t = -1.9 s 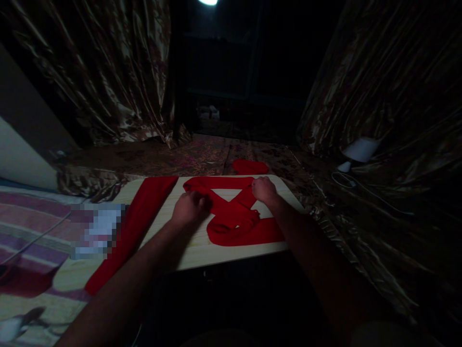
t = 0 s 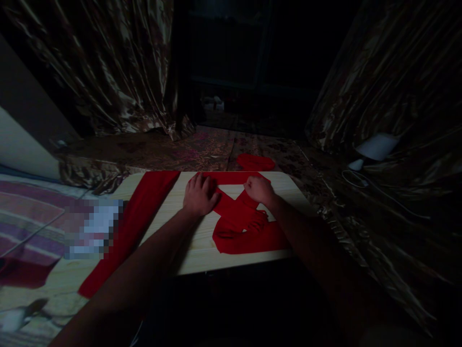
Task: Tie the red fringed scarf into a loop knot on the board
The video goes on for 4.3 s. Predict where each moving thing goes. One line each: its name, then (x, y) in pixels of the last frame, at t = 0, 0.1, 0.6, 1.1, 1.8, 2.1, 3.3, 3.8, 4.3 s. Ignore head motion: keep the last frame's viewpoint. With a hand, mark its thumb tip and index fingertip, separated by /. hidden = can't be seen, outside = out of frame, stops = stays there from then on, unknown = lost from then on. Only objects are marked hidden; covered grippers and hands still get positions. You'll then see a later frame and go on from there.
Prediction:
red fringed scarf: (235, 207) (233, 208) (233, 207) (241, 211) (245, 210) (243, 214) (236, 213) (238, 213) (241, 210)
left hand: (219, 194)/(211, 178) (220, 194)/(210, 178) (221, 198)/(209, 182) (236, 210)/(241, 197) (237, 213)/(241, 200) (226, 213)/(235, 214) (231, 226)/(230, 222) (231, 217)/(227, 220) (231, 210)/(229, 205)
right hand: (244, 187)/(247, 187) (240, 196)/(247, 201) (242, 214)/(240, 206) (244, 217)/(238, 205) (268, 216)/(264, 209) (251, 260)/(240, 238) (243, 232)/(243, 214) (250, 206)/(251, 211) (247, 205)/(247, 204)

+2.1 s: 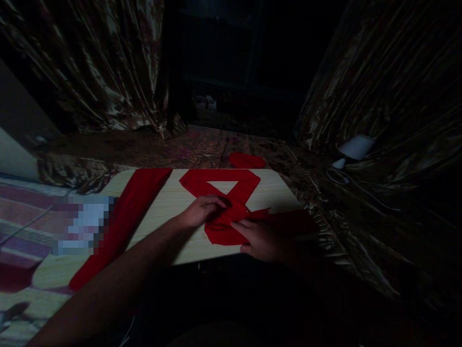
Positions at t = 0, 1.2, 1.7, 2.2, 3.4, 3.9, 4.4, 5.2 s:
red fringed scarf: (234, 208) (227, 206) (229, 207) (232, 205) (241, 201) (238, 201) (237, 204) (241, 202)
left hand: (218, 208)/(227, 208) (223, 220)/(222, 216) (223, 211)/(219, 214) (223, 205)/(221, 201) (232, 215)/(234, 200) (231, 216)/(232, 201) (230, 213)/(230, 200) (227, 215)/(236, 205)
right hand: (242, 249)/(231, 230) (233, 223)/(234, 207) (240, 200)/(241, 204) (238, 200)/(238, 200) (282, 179)/(277, 176) (263, 171)/(269, 178) (274, 187)/(277, 186) (237, 232)/(232, 229)

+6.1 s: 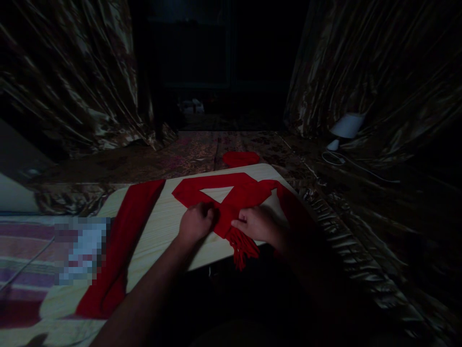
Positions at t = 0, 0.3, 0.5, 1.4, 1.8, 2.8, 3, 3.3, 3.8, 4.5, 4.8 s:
red fringed scarf: (228, 209) (225, 211) (224, 208) (215, 206) (213, 204) (218, 207) stops
left hand: (213, 209)/(210, 208) (216, 216)/(214, 218) (219, 208)/(213, 213) (198, 203)/(194, 202) (196, 200)/(195, 195) (204, 208)/(200, 205) stops
right hand: (233, 223)/(240, 223) (230, 236)/(229, 223) (232, 229)/(227, 222) (230, 214)/(229, 208) (232, 206)/(228, 206) (246, 197)/(239, 195) (247, 205)/(239, 204) (250, 207)/(243, 207) (255, 210)/(246, 206) (241, 219)/(239, 218) (230, 226)/(229, 226)

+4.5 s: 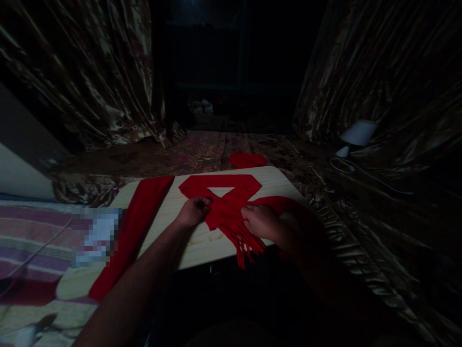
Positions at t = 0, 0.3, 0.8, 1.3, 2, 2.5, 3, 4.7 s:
red fringed scarf: (227, 209) (225, 207) (224, 204) (220, 204) (220, 209) (228, 207) (229, 207) (227, 200)
left hand: (213, 209)/(209, 205) (212, 209)/(209, 204) (213, 222)/(213, 210) (212, 226)/(214, 211) unknown
right hand: (246, 220)/(244, 219) (236, 226)/(235, 226) (227, 228)/(224, 228) (219, 222)/(219, 230) (232, 215)/(233, 216) (241, 224)/(236, 211) (245, 219)/(241, 209) (226, 194)/(223, 189)

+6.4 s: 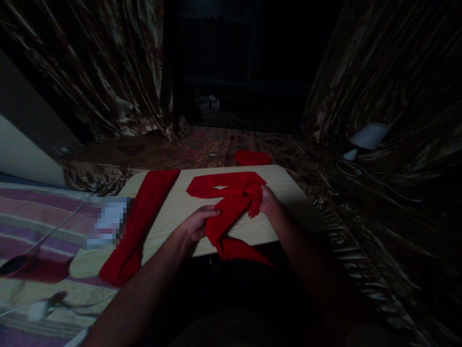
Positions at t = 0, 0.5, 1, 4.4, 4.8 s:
left hand: (221, 214)/(225, 211) (208, 217)/(213, 215) (188, 222)/(193, 219) (155, 242)/(156, 243) (158, 244)/(158, 245)
right hand: (250, 182)/(240, 183) (253, 185)/(245, 185) (254, 186)/(246, 187) (251, 208)/(253, 208) (249, 213)/(258, 213)

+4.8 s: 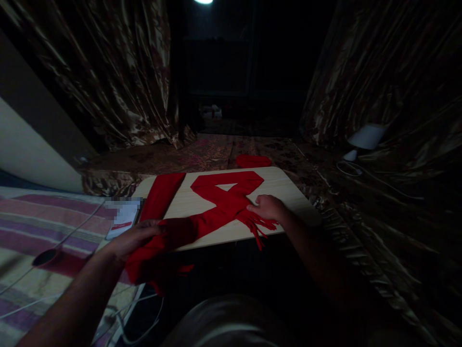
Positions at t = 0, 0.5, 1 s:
right hand: (248, 209)/(256, 209) (239, 209)/(238, 203) (260, 213)/(262, 209)

